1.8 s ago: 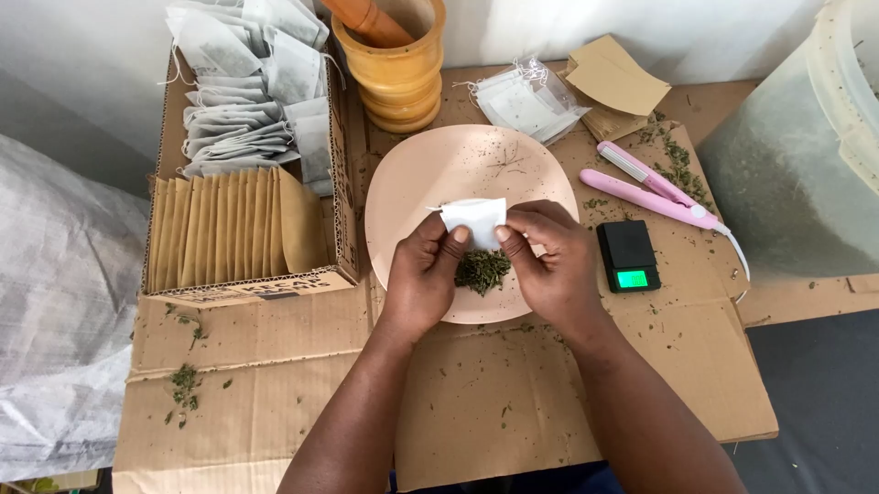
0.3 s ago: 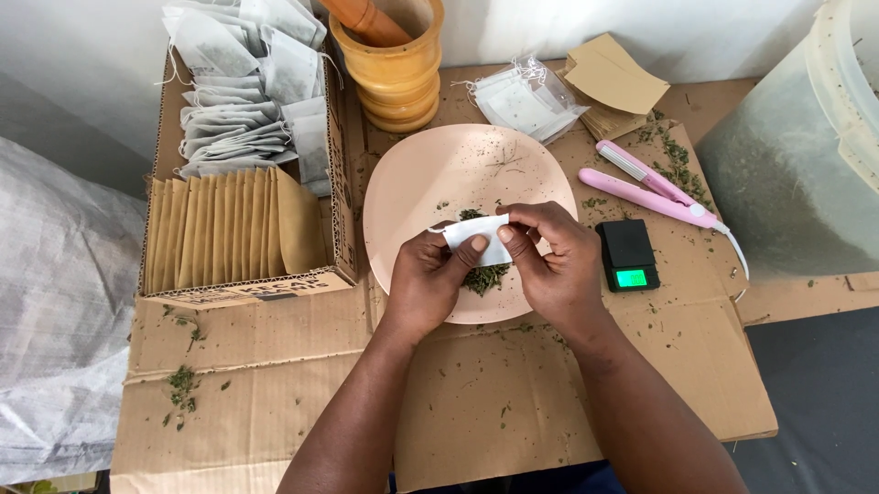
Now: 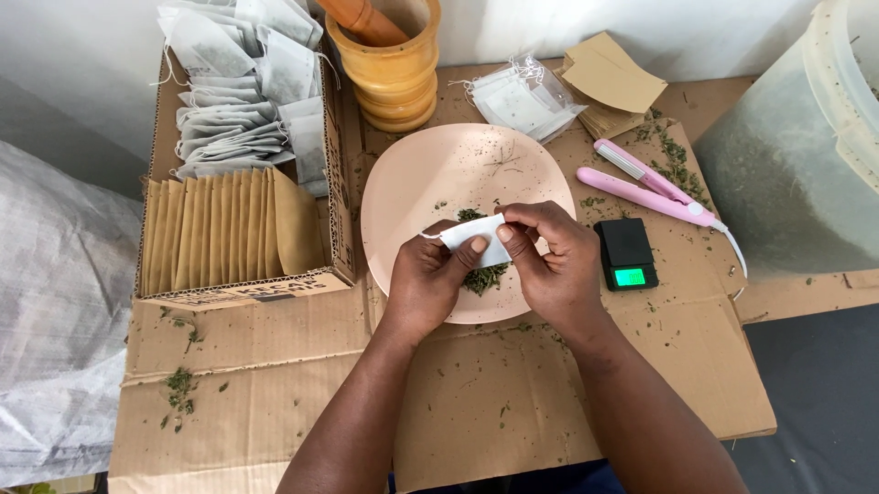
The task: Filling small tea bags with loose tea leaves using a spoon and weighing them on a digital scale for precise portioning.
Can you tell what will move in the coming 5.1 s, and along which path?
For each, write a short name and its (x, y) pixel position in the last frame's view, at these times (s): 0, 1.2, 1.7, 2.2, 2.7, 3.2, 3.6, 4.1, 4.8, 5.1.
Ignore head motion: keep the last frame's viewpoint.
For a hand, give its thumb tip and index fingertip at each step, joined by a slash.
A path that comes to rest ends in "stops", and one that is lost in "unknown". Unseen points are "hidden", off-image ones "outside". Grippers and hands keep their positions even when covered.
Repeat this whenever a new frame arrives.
left hand: (481, 240)/(486, 235) (485, 247)/(478, 227) (497, 259)/(483, 218) (477, 240)/(477, 227) (470, 231)/(471, 222) stops
right hand: (505, 223)/(505, 217) (507, 223)/(506, 211) (506, 220)/(505, 203) (502, 225)/(503, 205) (603, 190)/(606, 175) (670, 247)/(641, 238) (667, 243)/(632, 240) (666, 242)/(632, 242) (673, 248)/(673, 223) (662, 260)/(664, 225)

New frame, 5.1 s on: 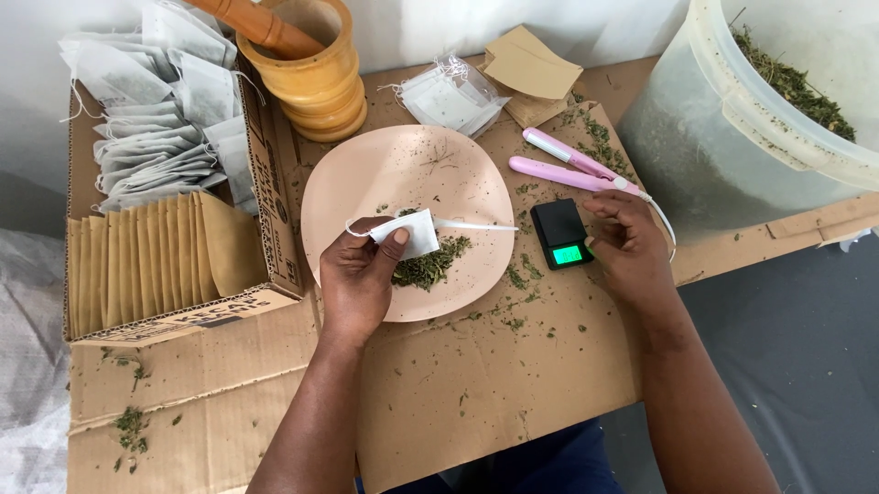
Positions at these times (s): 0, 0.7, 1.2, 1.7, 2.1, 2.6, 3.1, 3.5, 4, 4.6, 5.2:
white drawstring tea bag: (407, 235) (406, 236) (405, 235) (405, 235) (414, 238) (419, 239) (568, 195) (562, 207) stops
right hand: (590, 235)/(587, 202) (590, 239)/(581, 208) (590, 233)/(585, 207) (598, 217)/(596, 197) (520, 238)/(516, 220) (442, 243)/(438, 215) (588, 210)/(593, 177) (579, 214)/(587, 184) (582, 219)/(591, 190) (613, 205)/(611, 194) (613, 206)/(611, 194)

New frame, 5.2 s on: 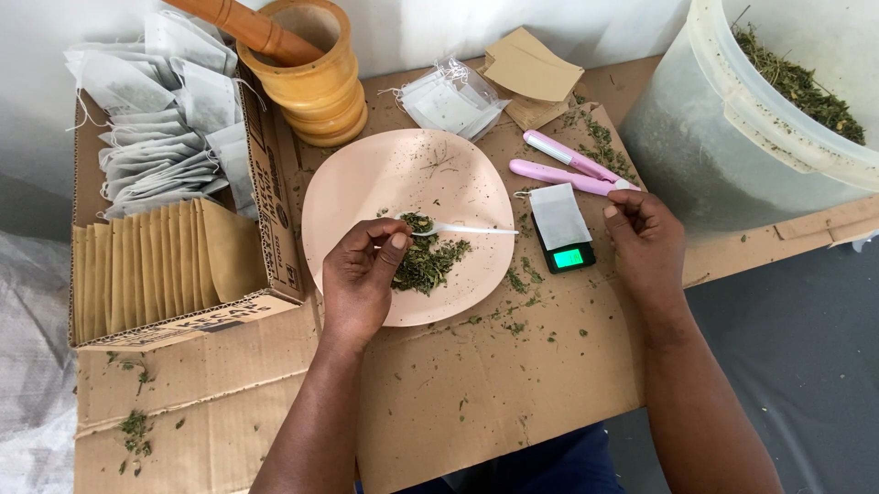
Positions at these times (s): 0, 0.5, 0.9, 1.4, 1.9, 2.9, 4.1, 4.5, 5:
white drawstring tea bag: (559, 215) (559, 215) (559, 215) (553, 235) (552, 234) (557, 216) (557, 216) (554, 217) (568, 188)
right hand: (613, 209)/(611, 197) (612, 209)/(610, 197) (604, 205)/(605, 192) (527, 197)/(520, 182) (527, 200)/(521, 201) (571, 172)/(564, 161) (584, 190)/(579, 176) (568, 194)/(559, 189) (619, 174)/(592, 171)

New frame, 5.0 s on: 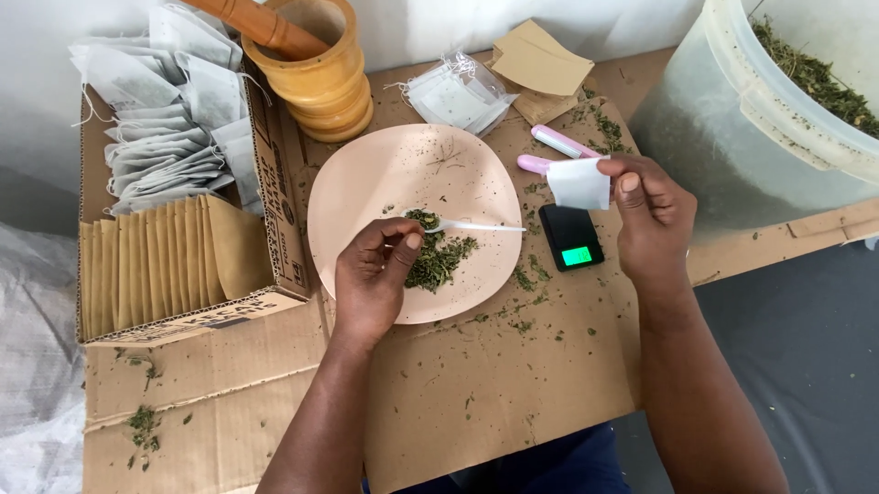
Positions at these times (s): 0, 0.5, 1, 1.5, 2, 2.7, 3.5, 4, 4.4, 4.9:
white drawstring tea bag: (578, 184) (437, 208) (393, 218) (351, 213) (382, 226) (397, 239) (407, 258) (412, 261) stops
white plastic spoon: (464, 225) (460, 224) (456, 223) (453, 222) (454, 222) (468, 201) (464, 214) (464, 214) (464, 210) (466, 203)
left hand: (416, 237)/(417, 226) (447, 255)/(422, 205) (394, 225)/(402, 211) (359, 211)/(364, 212) (377, 224)/(379, 224) (387, 234)/(387, 243) (394, 242)/(405, 250) (397, 241)/(418, 240) (399, 240)/(420, 237) (404, 239)/(407, 266)
right hand: (631, 170)/(603, 166) (440, 250)/(442, 191) (449, 253)/(419, 200) (477, 225)/(470, 205) (477, 235)/(470, 215) (496, 209)/(481, 199) (496, 204)/(482, 198) (509, 201)/(474, 196) (520, 195)/(479, 189) (514, 193)/(478, 185)

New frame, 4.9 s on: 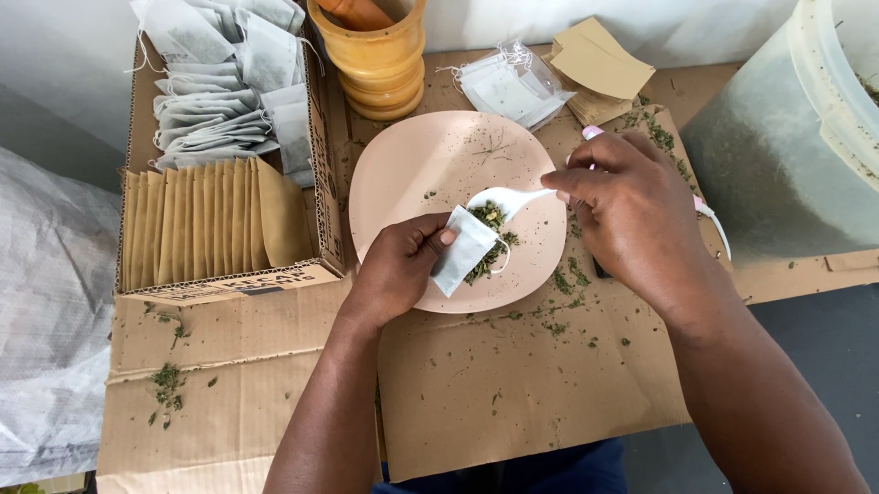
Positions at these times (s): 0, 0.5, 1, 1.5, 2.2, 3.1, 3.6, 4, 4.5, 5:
white drawstring tea bag: (463, 250) (459, 245) (459, 243) (456, 242) (457, 243) (449, 232) (457, 240) (457, 243) (460, 223) (476, 223)
white plastic spoon: (522, 198) (516, 202) (517, 199) (519, 197) (520, 201) (505, 217) (498, 208) (490, 196) stops
left hand: (455, 227)/(454, 255) (448, 225)/(450, 251) (446, 224)/(452, 246) (441, 222)/(458, 213) (442, 222)/(460, 210) (431, 210)/(442, 201) (441, 217)/(451, 212) (441, 219)/(453, 213) (438, 208)/(448, 198) (450, 214)/(464, 200)
right hand: (575, 193)/(541, 180) (574, 204)/(539, 187) (572, 198)/(542, 185) (572, 196)/(544, 183) (569, 201)/(542, 187) (534, 229)/(523, 216) (483, 218)/(472, 198) (492, 204)/(481, 195) (486, 216)/(481, 204) (490, 205)/(482, 204)

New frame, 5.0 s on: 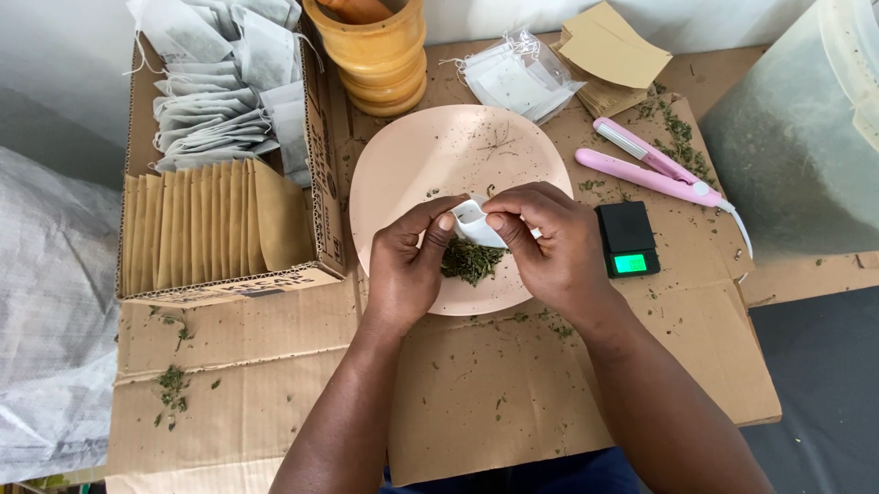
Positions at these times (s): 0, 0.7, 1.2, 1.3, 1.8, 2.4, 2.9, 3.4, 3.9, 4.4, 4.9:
white drawstring tea bag: (475, 225) (476, 229) (479, 233) (479, 235) (478, 231) (475, 230) (473, 237) (476, 231) (469, 225) (471, 225) (500, 217)
left hand: (448, 216)/(463, 201) (467, 230)/(470, 216) (491, 254)/(478, 203) (491, 259)/(483, 209) (484, 251)/(477, 213) (479, 234)/(479, 220) (469, 233)/(472, 227) (481, 239)/(473, 213) (468, 231)/(460, 206) (470, 228)/(460, 204) (478, 234)/(470, 206)
right hand: (490, 207)/(481, 206) (497, 209)/(494, 199) (503, 207)/(499, 195) (503, 205)/(499, 193) (501, 211)/(499, 200) (500, 210)/(496, 199) (492, 215)/(489, 201) (499, 215)/(501, 192) (513, 204)/(511, 185) (499, 218)/(501, 194) (526, 204)/(529, 184)

